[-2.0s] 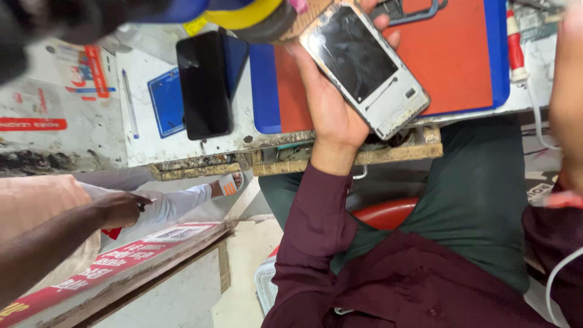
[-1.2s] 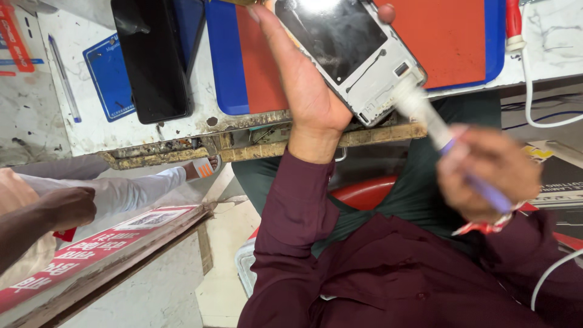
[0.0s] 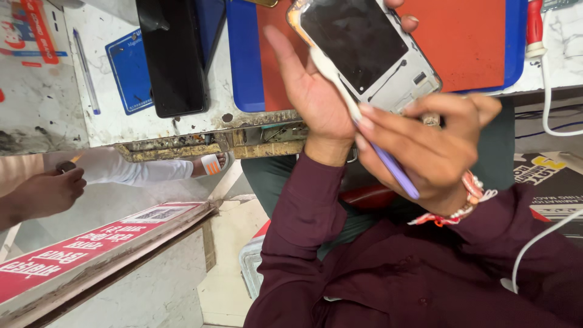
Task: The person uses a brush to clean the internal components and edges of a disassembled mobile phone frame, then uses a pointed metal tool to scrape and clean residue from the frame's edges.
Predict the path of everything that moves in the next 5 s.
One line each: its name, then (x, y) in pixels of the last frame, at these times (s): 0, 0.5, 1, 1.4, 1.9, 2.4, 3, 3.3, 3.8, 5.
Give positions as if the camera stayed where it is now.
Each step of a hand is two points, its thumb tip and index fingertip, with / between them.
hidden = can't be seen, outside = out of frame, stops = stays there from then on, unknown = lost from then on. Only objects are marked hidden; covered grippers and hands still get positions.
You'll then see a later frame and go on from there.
disassembled phone frame: (364, 50) (351, 52) (358, 57) (361, 61) (380, 62) (380, 58) (386, 58) (389, 58) (383, 55) (375, 53)
purple and white toothbrush: (363, 125) (430, 186) (434, 179) (466, 149) (449, 90) (467, 110) (471, 33) (422, 57) (387, 108) hidden
left hand: (267, 34)/(360, 7) (263, 34)/(348, 11) (267, 28)/(353, 16) (283, 34)/(353, 15) (376, 28)/outside (382, 27)/outside (393, 34)/outside (341, 3)/outside (290, 7)/outside (278, 25)/outside
right hand: (359, 136)/(363, 117) (426, 193)/(433, 179) (444, 170)/(452, 159) (451, 162)/(458, 151) (444, 106)/(453, 88) (460, 124)/(472, 105) (451, 67)/(459, 40) (410, 74)/(422, 50) (386, 122)/(390, 104) (563, 11)/outside

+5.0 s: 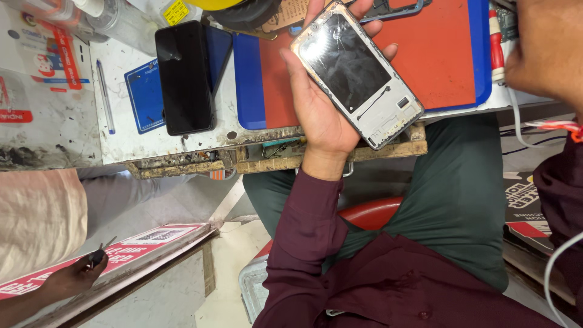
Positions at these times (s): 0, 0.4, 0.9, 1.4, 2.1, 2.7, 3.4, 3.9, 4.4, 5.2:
disassembled phone frame: (357, 76) (358, 75) (354, 77) (380, 85) (419, 66) (389, 77) (385, 72) (390, 71) stops
metal tweezers: hidden hidden (528, 63) (432, 75) (501, 91) (483, 83) (392, 106) (373, 104) stops
left hand: (278, 54)/(325, 16) (279, 53)/(326, 18) (271, 68)/(312, 22) (316, 38)/(370, 5) (427, 134)/(352, 68) (362, 127)/(341, 24) (351, 136)/(303, 44) (356, 134)/(308, 56) (355, 134)/(306, 50) (353, 126)/(294, 44)
right hand: (519, 44)/(522, 25) (522, 16)/(519, 15) (496, 73)/(485, 72) (417, 85)/(422, 81) (437, 80)/(442, 83) (490, 65)/(450, 90) (360, 91)/(364, 81) (348, 95)/(351, 86) (353, 98)/(358, 94) (365, 100)/(360, 91)

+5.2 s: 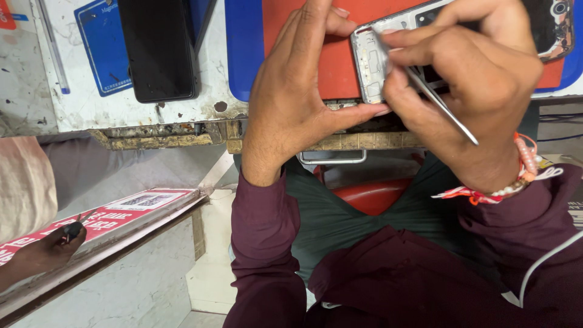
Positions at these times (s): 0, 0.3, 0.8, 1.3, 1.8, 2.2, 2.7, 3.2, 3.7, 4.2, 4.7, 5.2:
right hand: (411, 79)/(408, 67) (410, 77)/(410, 67) (402, 77)/(400, 68) (402, 76)/(403, 67) (409, 79)/(408, 67) (417, 79)/(416, 66) (406, 75)/(406, 65) (416, 77)/(415, 66) (420, 72)/(418, 60) (405, 71)/(420, 63) (396, 72)/(410, 62) (402, 70)/(412, 62)

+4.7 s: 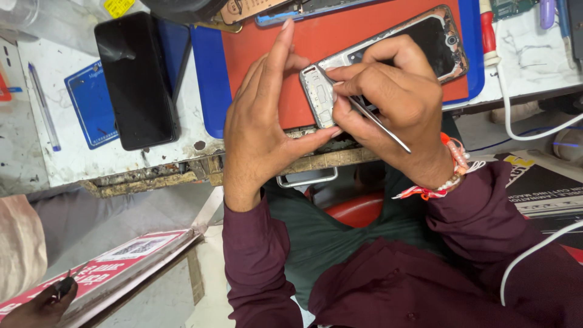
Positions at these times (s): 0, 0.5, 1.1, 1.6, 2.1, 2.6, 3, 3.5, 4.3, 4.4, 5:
disassembled phone frame: (383, 68) (375, 68) (363, 74) (367, 72) stops
metal tweezers: (363, 108) (365, 105) (364, 105) (363, 106) (362, 107) (367, 107) (368, 105) (365, 105) (370, 103) stops
left hand: (341, 135)/(285, 20) (341, 131)/(282, 22) (337, 131)/(278, 29) (338, 129)/(280, 32) stops
right hand: (338, 96)/(346, 87) (342, 93)/(348, 87) (343, 95)/(350, 88) (345, 96)/(349, 90) (348, 96)/(349, 91) (351, 94)/(352, 90) (350, 95)/(353, 89) (347, 95)/(350, 91) (353, 90)/(356, 87) (357, 89)/(358, 85) (358, 90)/(358, 84)

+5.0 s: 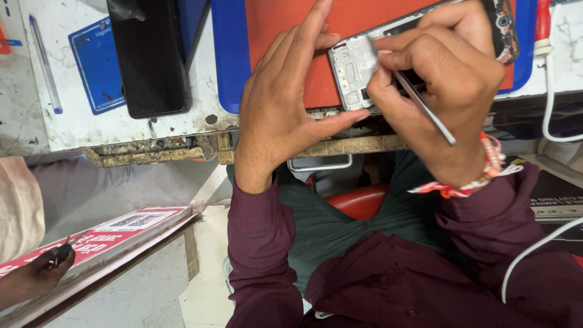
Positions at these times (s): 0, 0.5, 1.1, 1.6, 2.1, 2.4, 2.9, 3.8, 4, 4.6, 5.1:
disassembled phone frame: (423, 50) (433, 50) (438, 50) (429, 46) (433, 48) stops
metal tweezers: (411, 90) (423, 87) (427, 87) (422, 81) (426, 81) (458, 80) (437, 11) outside outside outside outside
left hand: (366, 118)/(320, 4) (369, 119)/(333, 2) (371, 124)/outside (363, 40)/(358, 26) (354, 37)/(357, 27) outside/(345, 2) (364, 28)/outside (374, 21)/outside (373, 21)/outside (371, 19)/outside (374, 12)/outside
right hand: (394, 75)/(396, 68) (403, 67)/(408, 62) (402, 65)/(412, 62) (394, 65)/(402, 56) (397, 61)/(406, 49) (417, 53)/(426, 38) (383, 42)/(411, 5) outside/(571, 71) outside outside outside

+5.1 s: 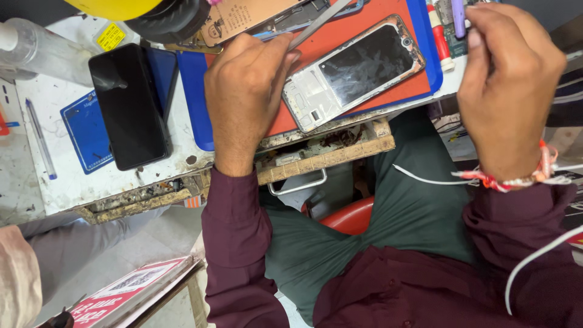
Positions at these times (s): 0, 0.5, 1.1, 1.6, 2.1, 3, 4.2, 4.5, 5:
disassembled phone frame: (353, 75) (353, 75) (351, 72) (346, 69) (347, 71) (342, 71) (337, 81) (340, 90) (341, 90)
metal tweezers: (317, 22) (364, 79) (348, 98) (353, 91) (348, 96) (384, 73) (438, 45) (470, 37) (462, 73)
left hand: (298, 54)/(290, 37) (306, 80)/(303, 60) (278, 74)/(288, 34) (280, 84)/(274, 17) (281, 84)/(280, 24) (281, 58)/(274, 52) (307, 130)/(295, 59) (318, 128)/(321, 68) (316, 130)/(313, 92)
right hand: (478, 50)/(476, 33) (331, 82)/(332, 44) (325, 92)/(331, 84) (333, 91)/(328, 82) (332, 89)/(328, 81) (376, 78)/(367, 65) (415, 38)/(403, 28) (442, 35)/(434, 19) (425, 75)/(426, 66)

